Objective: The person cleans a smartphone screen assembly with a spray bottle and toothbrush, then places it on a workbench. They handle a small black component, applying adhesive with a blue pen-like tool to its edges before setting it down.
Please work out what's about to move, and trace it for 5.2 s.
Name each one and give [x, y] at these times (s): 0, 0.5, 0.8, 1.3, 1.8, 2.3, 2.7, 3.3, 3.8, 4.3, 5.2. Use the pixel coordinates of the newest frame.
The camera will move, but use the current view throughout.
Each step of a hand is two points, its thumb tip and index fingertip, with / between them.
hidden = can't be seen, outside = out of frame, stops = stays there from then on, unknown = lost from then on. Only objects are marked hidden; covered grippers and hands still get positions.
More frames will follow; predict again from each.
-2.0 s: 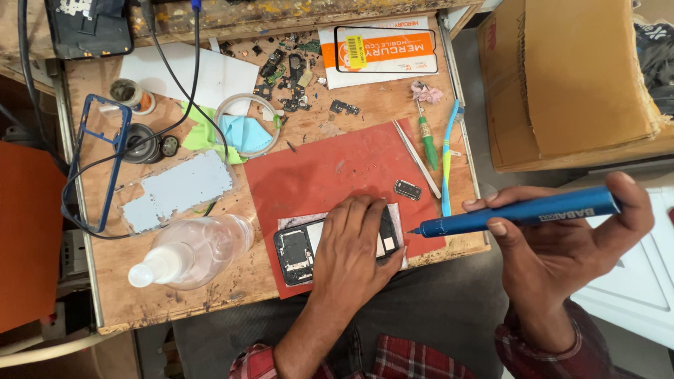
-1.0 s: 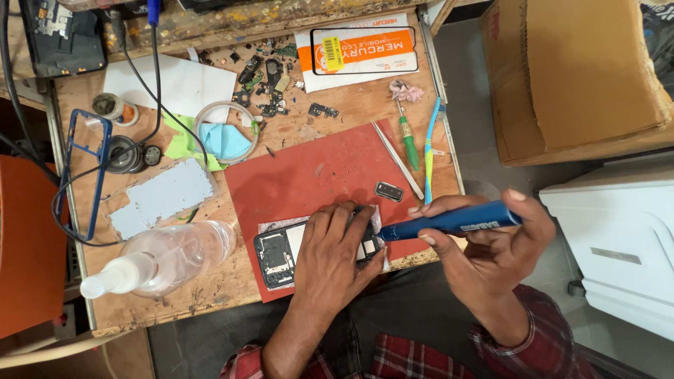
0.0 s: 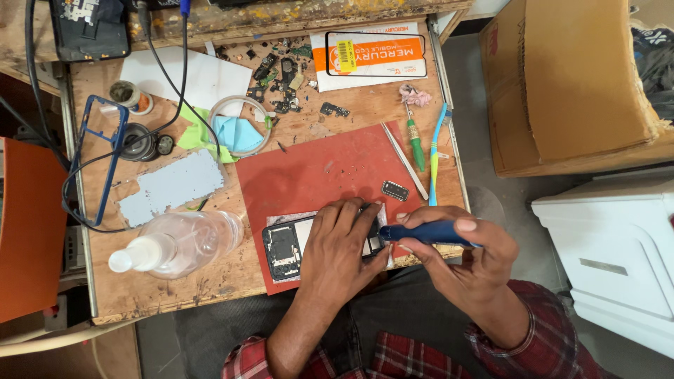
blue pen-like electric screwdriver: [430, 233] [435, 232] [476, 172] [425, 155] [447, 169] [455, 171] [456, 177] [513, 179] [514, 191] [509, 191] [497, 195]
left hand: [386, 250]/[375, 204] [389, 250]/[377, 202] [372, 273]/[349, 201] [345, 224]/[331, 196] [353, 205]/[347, 202] [358, 213]/[348, 208] [365, 219]/[354, 213] [385, 231]/[368, 203] [384, 234]/[382, 223] [394, 256]/[386, 225] [389, 247]/[380, 209]
right hand: [406, 244]/[457, 220] [414, 238]/[469, 216] [455, 170]/[546, 141] [409, 155]/[478, 117] [428, 167]/[522, 124] [437, 173]/[532, 127] [436, 183]/[532, 127] [487, 189]/[585, 158] [492, 198]/[584, 166] [486, 197]/[580, 161] [475, 198]/[562, 162]

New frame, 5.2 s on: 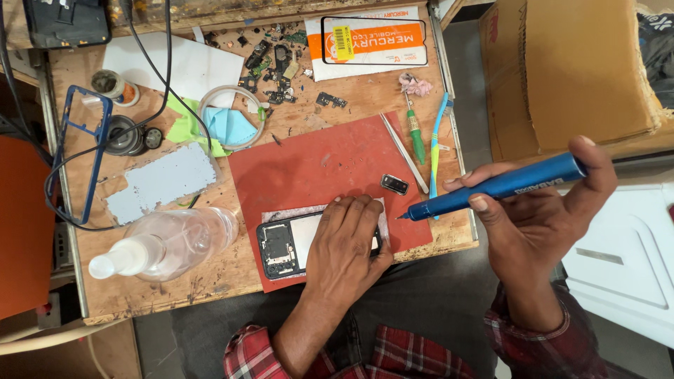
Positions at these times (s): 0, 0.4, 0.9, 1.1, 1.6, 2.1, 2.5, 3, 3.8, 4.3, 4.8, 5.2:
blue pen-like electric screwdriver: [497, 189] [480, 195] [462, 202] [462, 205] [456, 209] [432, 223] [431, 224] [514, 210] [434, 270] [433, 299] [425, 303] [437, 306]
opened black smartphone: [320, 243] [320, 243] [319, 243] [320, 244] [320, 243] [319, 244] [319, 244] [322, 239] [332, 255] [349, 287] [332, 299] [330, 301]
left hand: [384, 242]/[375, 203] [384, 239]/[373, 203] [384, 236]/[368, 200] [385, 235]/[368, 199] [386, 235]/[368, 200] [385, 235]/[369, 201] [386, 235]/[369, 203] [383, 262]/[367, 197] [377, 274]/[335, 221] [355, 294]/[338, 275] [340, 310]/[341, 293] [330, 311]/[327, 293]
right hand: [474, 192]/[567, 155] [457, 198]/[544, 163] [437, 210]/[521, 175] [436, 212]/[519, 176] [430, 219]/[509, 184] [406, 234]/[463, 207] [403, 236]/[457, 211] [478, 216]/[584, 167] [381, 274]/[380, 253] [372, 292]/[373, 269] [364, 309]/[365, 292] [363, 309]/[363, 285]

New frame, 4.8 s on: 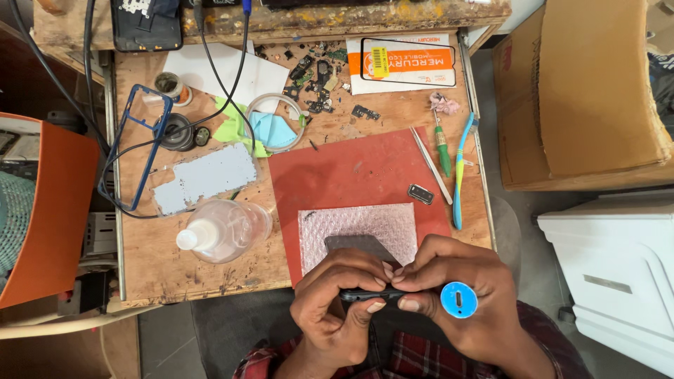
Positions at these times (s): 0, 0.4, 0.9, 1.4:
blue pen-like electric screwdriver: [456, 298] [468, 300] [453, 319] [454, 320]
opened black smartphone: [371, 288] [369, 290] [362, 298] [358, 300]
left hand: [382, 295]/[379, 283] [372, 295]/[367, 282] [393, 302]/[370, 291] [388, 309]/[364, 296]

